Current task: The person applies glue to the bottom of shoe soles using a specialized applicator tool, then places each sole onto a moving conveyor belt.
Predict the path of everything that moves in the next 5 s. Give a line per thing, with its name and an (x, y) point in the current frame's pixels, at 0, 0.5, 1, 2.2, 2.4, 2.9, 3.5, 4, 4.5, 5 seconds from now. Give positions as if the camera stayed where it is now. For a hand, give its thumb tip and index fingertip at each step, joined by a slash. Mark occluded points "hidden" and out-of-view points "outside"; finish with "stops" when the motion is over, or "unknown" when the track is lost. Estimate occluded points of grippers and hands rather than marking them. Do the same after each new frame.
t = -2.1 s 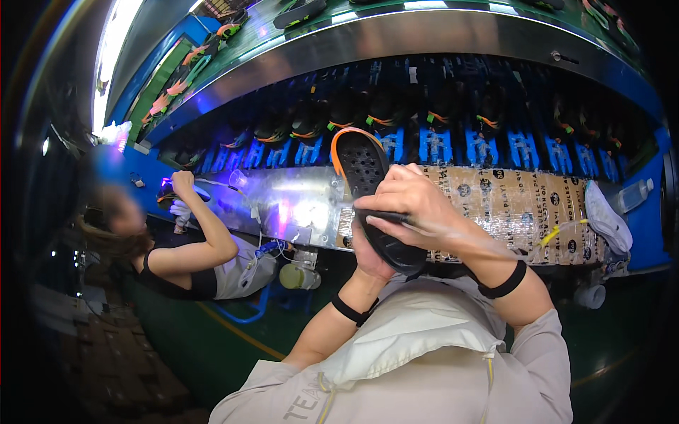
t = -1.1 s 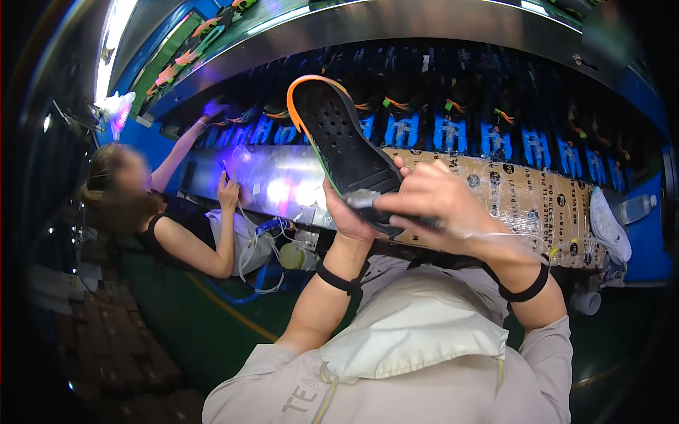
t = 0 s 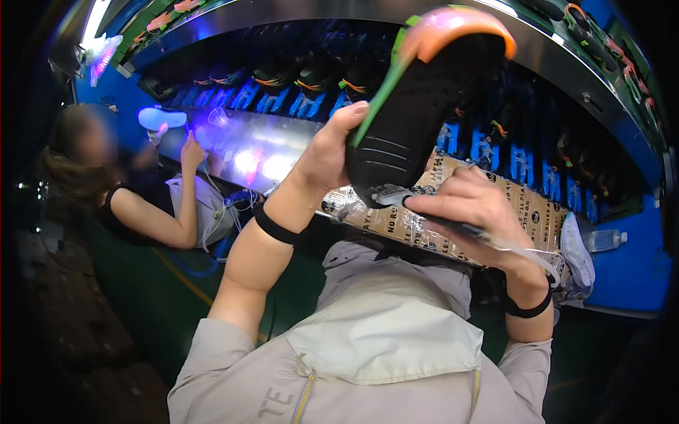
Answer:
glue applicator brush with tube: (437, 214) (441, 240) (392, 244) (436, 230) (433, 233) (439, 187) (418, 221) (456, 184) (449, 198) (448, 198)
black shoe sole with orange heel: (417, 104) (430, 125) (340, 105) (439, 155) (427, 152) (399, 174) (367, 160) outside outside outside
left hand: (364, 104)/(412, 112) (378, 104)/(413, 119) (296, 115)/(379, 103) (413, 128)/(429, 152) (399, 129)/(420, 149) (365, 157)/(406, 169) (332, 152)/(373, 151) outside outside outside
right hand: (424, 244)/(410, 221) (431, 246)/(419, 227) (386, 253)/(373, 230) (429, 236)/(413, 215) (424, 238)/(413, 216) (429, 188)/(423, 166) (407, 229)/(399, 203) (451, 188)/(454, 171) (443, 200)/(447, 183) (442, 200)/(445, 184)

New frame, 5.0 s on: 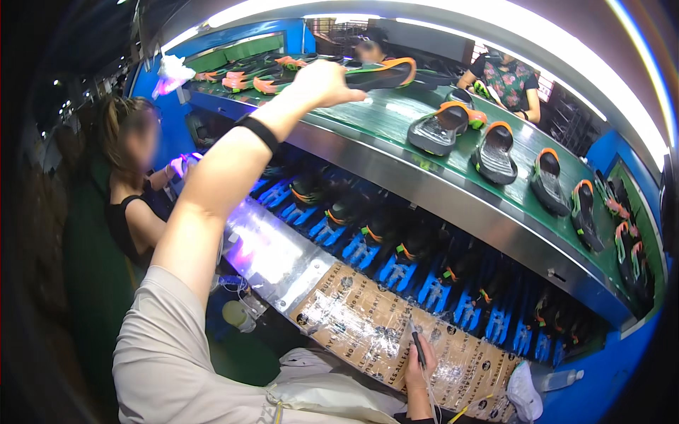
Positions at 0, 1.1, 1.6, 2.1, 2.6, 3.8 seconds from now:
glue applicator brush with tube: (418, 347) (415, 347) (420, 333) (396, 323) (383, 316) (354, 327)
black shoe sole with orange heel: (376, 76) (380, 112) stops
black shoe sole with orange heel: hidden (286, 94) (282, 169) (340, 318) (353, 330) (339, 323)
left hand: (360, 102)/(335, 84) (281, 72)/(273, 76) (276, 159)/(284, 157) (307, 291)/(353, 296) (326, 301)/(367, 311) (312, 291)/(351, 296)
right hand: (412, 347)/(419, 335) (409, 345)/(415, 335) (414, 334)/(417, 327) (385, 321)/(384, 312) (372, 312)/(373, 302) (344, 331)/(341, 319)

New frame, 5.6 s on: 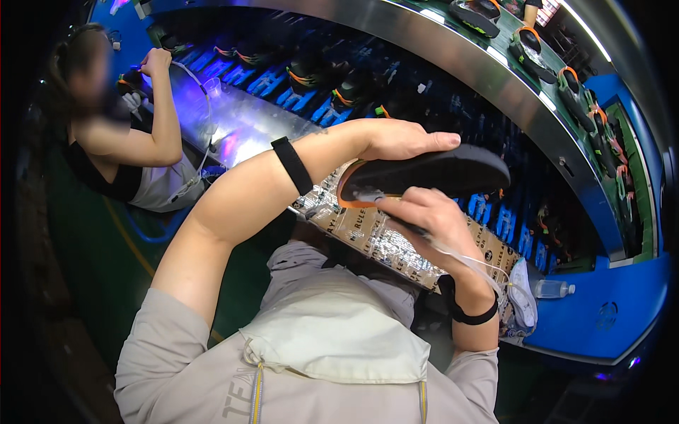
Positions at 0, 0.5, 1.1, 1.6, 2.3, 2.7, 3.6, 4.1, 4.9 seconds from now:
glue applicator brush with tube: (405, 216) (433, 207) (392, 179) (364, 234) (369, 181) (353, 218) (364, 226) (372, 243) (381, 243)
black shoe sole with orange heel: (424, 175) (324, 151) (342, 200) (348, 186) (347, 190) (333, 165) (313, 126) (373, 126) (400, 162)
left hand: (459, 141)/(428, 172) (283, 116)/(333, 128) (320, 195)/(353, 200) (325, 180)/(358, 183) (323, 184)/(359, 182) (302, 171)/(350, 172) (277, 128)/(346, 129) (328, 105)/(382, 128) (385, 125)/(397, 149)
right hand: (389, 225)/(382, 206) (421, 210)/(420, 196) (380, 177)/(381, 171) (349, 225)/(350, 217) (361, 183)/(362, 167) (343, 214)/(342, 196) (345, 250)/(338, 229) (357, 261)/(346, 238) (371, 249)/(358, 227)

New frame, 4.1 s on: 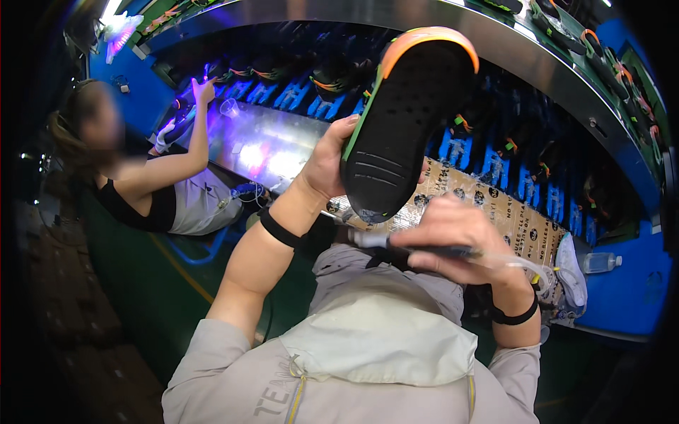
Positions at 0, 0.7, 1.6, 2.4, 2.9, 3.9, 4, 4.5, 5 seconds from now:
glue applicator brush with tube: (422, 247) (431, 244) (444, 215) (452, 210) (458, 197) (454, 204) stops
black shoe sole with orange heel: (405, 122) (439, 155) (394, 170) (380, 157) (360, 159) outside outside outside outside
left hand: (355, 110)/(416, 123) (417, 119)/(434, 143) (364, 157)/(405, 162) (367, 181)/(379, 146) (328, 168)/(358, 157) outside outside outside outside
right hand: (409, 266)/(395, 246) (422, 251)/(406, 231) (425, 225)/(420, 202) (443, 208)/(438, 199) (450, 199)/(449, 190) (448, 202)/(451, 190) stops

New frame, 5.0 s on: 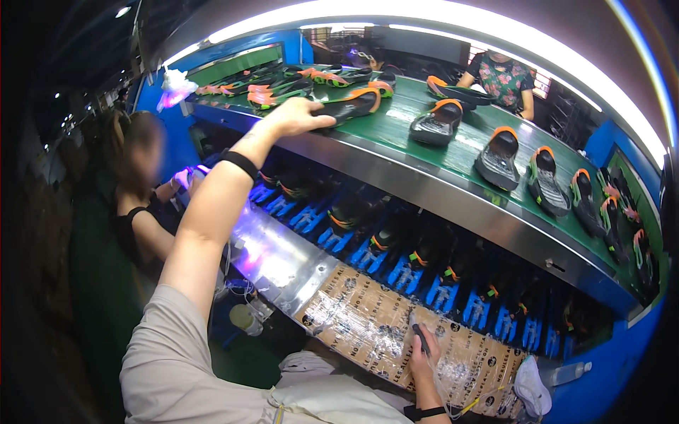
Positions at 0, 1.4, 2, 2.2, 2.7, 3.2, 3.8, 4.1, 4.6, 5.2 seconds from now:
glue applicator brush with tube: (421, 338) (418, 335) (418, 333) (394, 325) (385, 313) (366, 340) (383, 315) (377, 324) (335, 349) (352, 349)
black shoe sole with orange heel: (346, 106) (373, 116) stops
black shoe sole with orange heel: (278, 93) (270, 113) (334, 311) (346, 319) (356, 333) (350, 317) (348, 326) (346, 320) (327, 286) (318, 266)
left hand: (334, 122)/(321, 108) (271, 134)/(277, 131) (318, 295)/(354, 293) (317, 292)/(361, 297) (333, 303)/(374, 313) (328, 292)/(368, 298) (324, 295)/(366, 302) (321, 287)/(360, 289) (299, 260)/(350, 271) (279, 231)/(350, 245)
right hand: (416, 338)/(420, 328) (412, 333)/(418, 324) (412, 332)/(413, 324) (385, 323)/(386, 315) (372, 311)/(374, 301) (358, 342)/(360, 330) (367, 318)/(367, 302) (357, 331)/(357, 316) (333, 346)/(331, 331) (340, 351)/(336, 333)

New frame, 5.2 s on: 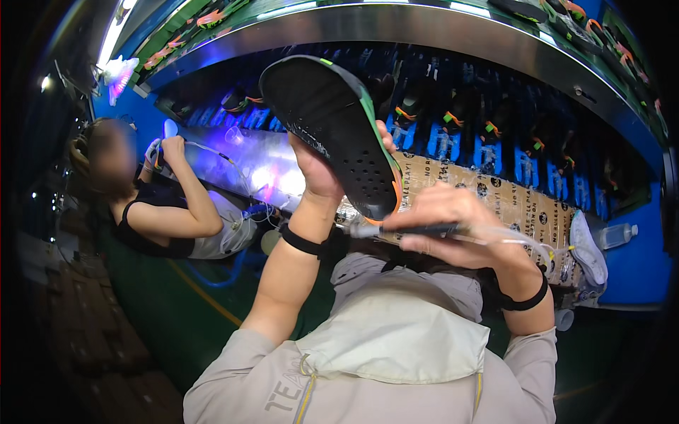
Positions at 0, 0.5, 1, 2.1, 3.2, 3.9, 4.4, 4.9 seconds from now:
glue applicator brush with tube: (414, 229) (419, 213) (415, 210) (414, 167) (385, 179) (364, 216) (375, 229) (387, 221)
black shoe sole with orange heel: (337, 132) (415, 126) (431, 157) (383, 207) (372, 190) (350, 170) (332, 153) (315, 133)
left hand: (280, 125)/(366, 108) (380, 80)/(421, 106) (455, 116)/(434, 150) (360, 209)/(397, 206) (340, 194)/(379, 177) (325, 185)/(364, 166) (304, 166)/(352, 143) (276, 152)/(355, 134)
right hand: (400, 236)/(389, 214) (412, 218)/(395, 199) (412, 220)/(393, 204) (401, 166)/(403, 162) (377, 180)/(374, 162) (363, 217)/(353, 203) (368, 239)/(353, 221) (377, 245)/(360, 225)

